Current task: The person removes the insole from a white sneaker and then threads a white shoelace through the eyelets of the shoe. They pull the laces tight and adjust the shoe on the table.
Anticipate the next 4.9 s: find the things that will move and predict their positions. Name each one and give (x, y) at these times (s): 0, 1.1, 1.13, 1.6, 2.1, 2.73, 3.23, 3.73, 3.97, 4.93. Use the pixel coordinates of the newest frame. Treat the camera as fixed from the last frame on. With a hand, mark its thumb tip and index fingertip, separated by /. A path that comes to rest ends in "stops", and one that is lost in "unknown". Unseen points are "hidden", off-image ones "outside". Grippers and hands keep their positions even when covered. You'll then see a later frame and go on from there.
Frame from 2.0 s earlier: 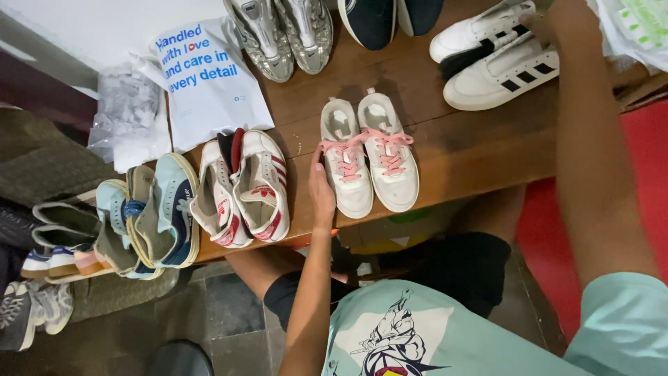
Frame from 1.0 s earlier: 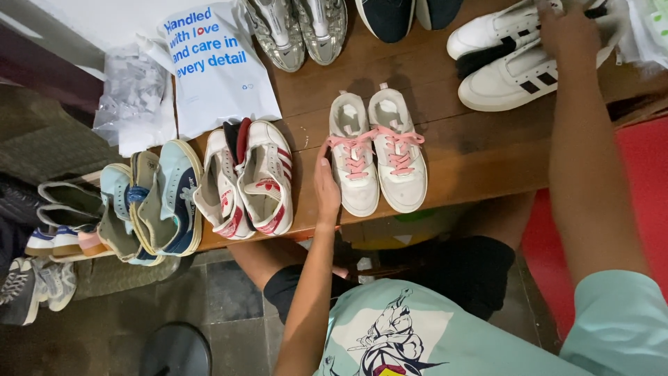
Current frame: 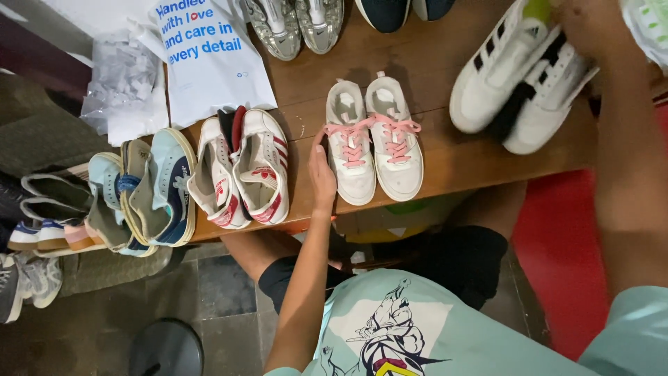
pair of cream sneakers with pink laces: (374, 141) (374, 141) (374, 141) (374, 141) (374, 141) (384, 86) (448, 59) (493, 40) (510, 32) (518, 28)
white sneaker with black stripes: (499, 65) (453, 129) (452, 129) (447, 132) stops
white sneaker with black stripes: (551, 96) (516, 126) (514, 126) (507, 114) stops
black insole: (519, 100) (490, 150) (489, 150) (484, 146) stops
white shoelaces: (536, 75) (489, 126) (488, 126) (480, 124) stops
left hand: (317, 146)/(324, 129) (318, 147)/(326, 129) (318, 147)/(325, 129) (316, 147)/(325, 129) (311, 146)/(323, 126) (297, 148)/(306, 125) (301, 148)/(310, 125) (305, 150)/(312, 127) (310, 149)/(315, 128) (333, 149)/(331, 130)
right hand: (556, 0)/(567, 10) (462, 93)/(463, 87) (462, 93)/(464, 87) (462, 72)/(448, 49) (373, 97)/(353, 108) (413, 42)/(396, 51) unknown

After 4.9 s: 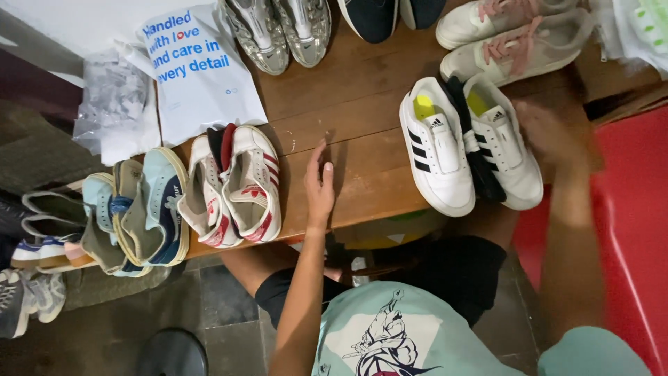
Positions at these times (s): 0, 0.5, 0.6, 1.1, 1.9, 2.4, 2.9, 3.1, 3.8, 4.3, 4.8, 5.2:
white sneaker with black stripes: (437, 146) (371, 159) (352, 157) (335, 157) (333, 153) (331, 153) (333, 153) (333, 154) (328, 142) (326, 138) (330, 134) (322, 118)
white sneaker with black stripes: (503, 142) (424, 157) (401, 152) (386, 146) (386, 146) (386, 146) (386, 146) (383, 145) (382, 145) (381, 144) (382, 138) (376, 131)
black insole: (478, 157) (405, 171) (383, 169) (367, 160) (367, 160) (367, 160) (367, 160) (363, 160) (341, 165) stops
white shoelaces: (471, 142) (398, 156) (376, 154) (358, 149) (358, 149) (358, 149) (358, 149) (357, 148) (343, 149) stops
left hand: (327, 164)/(324, 144) (337, 165)/(331, 142) (335, 164)/(323, 139) (331, 161)/(308, 140) (328, 160)/(305, 138) (327, 159)/(305, 137) (328, 160)/(306, 137) (328, 159)/(306, 136) (383, 200)/(355, 172) (369, 196)/(367, 173) (364, 193)/(361, 167) (345, 170)/(336, 149)
right hand: (516, 104)/(506, 105) (428, 125)/(431, 123) (403, 125)/(407, 121) (438, 70)/(444, 66) (549, 37)/(548, 2) (555, 32)/(539, 13) (417, 122)/(417, 88) (376, 162)/(393, 109) (387, 146)/(410, 110) (388, 137)/(400, 107) (372, 197)/(393, 158) (356, 197)/(384, 149)

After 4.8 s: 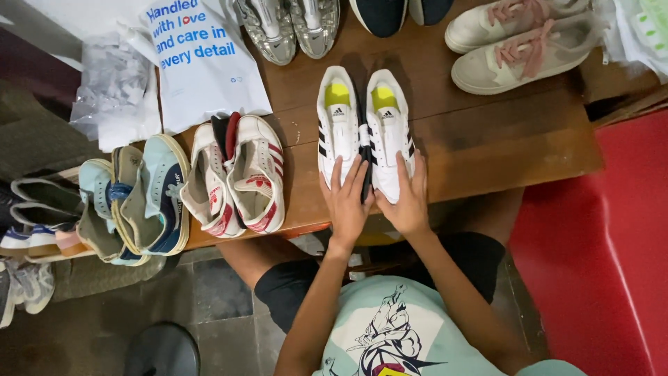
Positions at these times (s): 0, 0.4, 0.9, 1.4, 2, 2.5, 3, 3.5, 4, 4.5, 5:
white sneaker with black stripes: (338, 126) (334, 113) (324, 127) stops
white sneaker with black stripes: (389, 133) (385, 125) (385, 121) (382, 125) (368, 115) (376, 102) stops
black insole: (366, 148) (366, 148) (345, 150) (301, 129) (274, 145) (282, 148) (336, 144) (370, 162) (351, 170) (338, 165) (358, 168)
black insole: hidden hidden hidden (286, 96) (253, 108) (262, 113) (318, 114) (359, 142) (345, 158) hidden hidden
white shoelaces: (364, 136) (364, 136) (350, 141) (295, 143) (274, 158) (281, 161) (333, 158) (362, 174) (347, 185) (339, 182) (349, 186)
left hand: (368, 187)/(368, 161) (350, 163)/(342, 143) (326, 177)/(327, 171) (284, 189)/(280, 181) (272, 199)/(266, 193) (279, 200)/(275, 195) (314, 197)/(309, 191) (314, 192)/(362, 197) (334, 190)/(355, 190) (327, 190)/(326, 180) (343, 193)/(333, 177)
right hand: (376, 192)/(399, 153) (361, 191)/(391, 144) (363, 184)/(404, 144) (359, 189)/(397, 144) (337, 177)/(373, 130) (345, 158)/(365, 120) (370, 153)/(378, 125) (372, 170)/(366, 155) (375, 174)/(368, 185) (422, 163)/(429, 182) (383, 178)/(384, 165)

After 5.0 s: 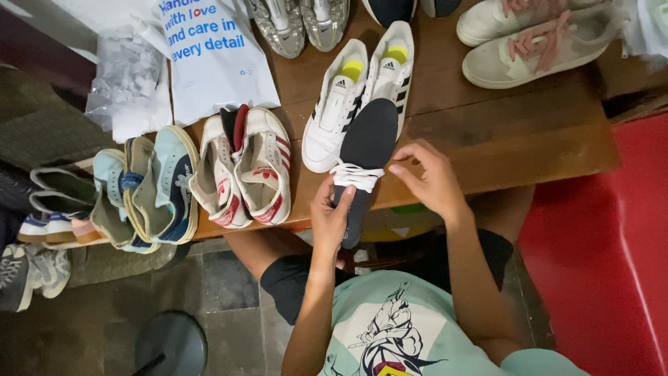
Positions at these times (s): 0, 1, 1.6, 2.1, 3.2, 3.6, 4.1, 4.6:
black insole: (364, 157) (353, 169) (376, 194) (350, 154) (370, 198) (340, 164) (341, 148) (340, 152)
black insole: hidden hidden (372, 175) (336, 140) (370, 182) (329, 154) (330, 142) (329, 145)
white shoelaces: (356, 175) (346, 183) (347, 204) (333, 176) (344, 201) (383, 165) (358, 180) (356, 184)
left hand: (350, 185)/(341, 169) (348, 192)/(330, 182) (346, 217)/(344, 201) (322, 189)/(316, 178) (332, 208)/(333, 195) (311, 194)/(307, 185) (314, 183)/(311, 173) (311, 184)/(310, 169)
right hand: (391, 170)/(392, 157) (384, 183)/(385, 193) (430, 157)/(421, 158) (416, 148)/(413, 144) (419, 156)/(417, 159) (434, 142)/(432, 147) (376, 179)/(371, 165) (335, 196)/(335, 198)

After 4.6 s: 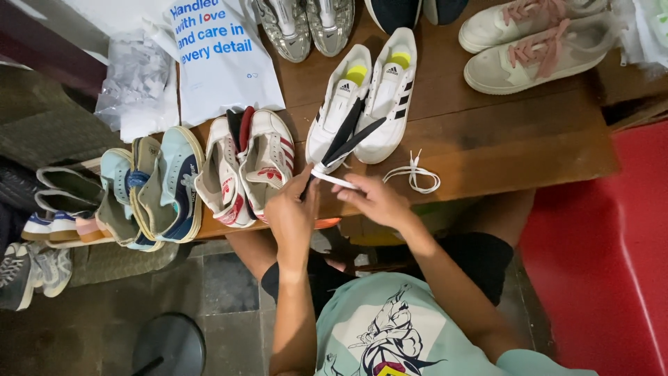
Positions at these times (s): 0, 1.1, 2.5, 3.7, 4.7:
black insole: (344, 151) (287, 143) (363, 134) (365, 162) (376, 139)
black insole: (334, 144) (271, 128) (351, 126) (357, 148) (363, 131)
white shoelaces: (360, 183) (429, 94) (382, 152) (428, 152) (415, 155)
left hand: (316, 182)/(316, 167) (268, 185)/(256, 170) (330, 165)/(329, 156) (326, 186)/(326, 177) (343, 167)/(341, 159)
right hand: (339, 195)/(338, 197) (482, 58)/(472, 64) (363, 184)/(358, 161) (425, 114)/(419, 116) (366, 192)/(357, 161)

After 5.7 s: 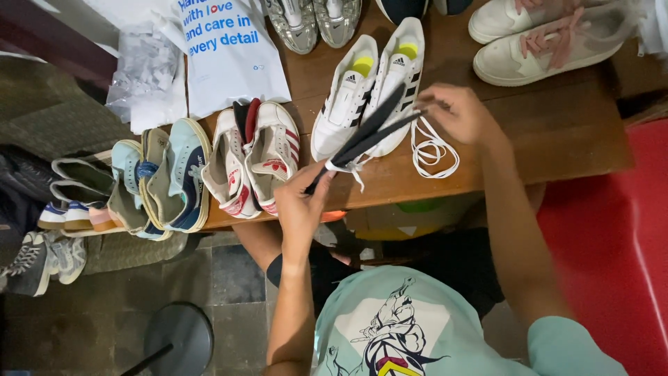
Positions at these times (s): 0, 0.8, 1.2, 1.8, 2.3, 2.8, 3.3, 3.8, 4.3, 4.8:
black insole: (368, 143) (372, 134) (346, 126) (364, 154) (325, 129) (303, 124) (309, 130) (320, 129) (352, 126) (378, 130)
black insole: (360, 133) (363, 122) (336, 116) (357, 144) (312, 117) (274, 110) (294, 111) (311, 113) (326, 114) (338, 147)
white shoelaces: (430, 149) (419, 142) (412, 158) (431, 138) (435, 136) (432, 141) (448, 137) (435, 143) (444, 138) (444, 138)
left hand: (335, 171)/(336, 162) (337, 164)/(337, 156) (318, 162)/(316, 154) (332, 172)/(335, 166) (304, 172)/(299, 161) (293, 167)/(288, 157) (299, 171)/(296, 162) (308, 169)/(308, 159) (345, 163)/(350, 146) (321, 169)/(350, 166)
right hand: (423, 112)/(418, 112) (382, 167)/(375, 137) (363, 208)/(370, 196) (441, 93)/(438, 107) (447, 91)/(444, 105) (431, 123)/(432, 98) (382, 134)/(384, 133) (412, 165)/(404, 144) (370, 168)/(371, 140) (395, 158)/(402, 146)

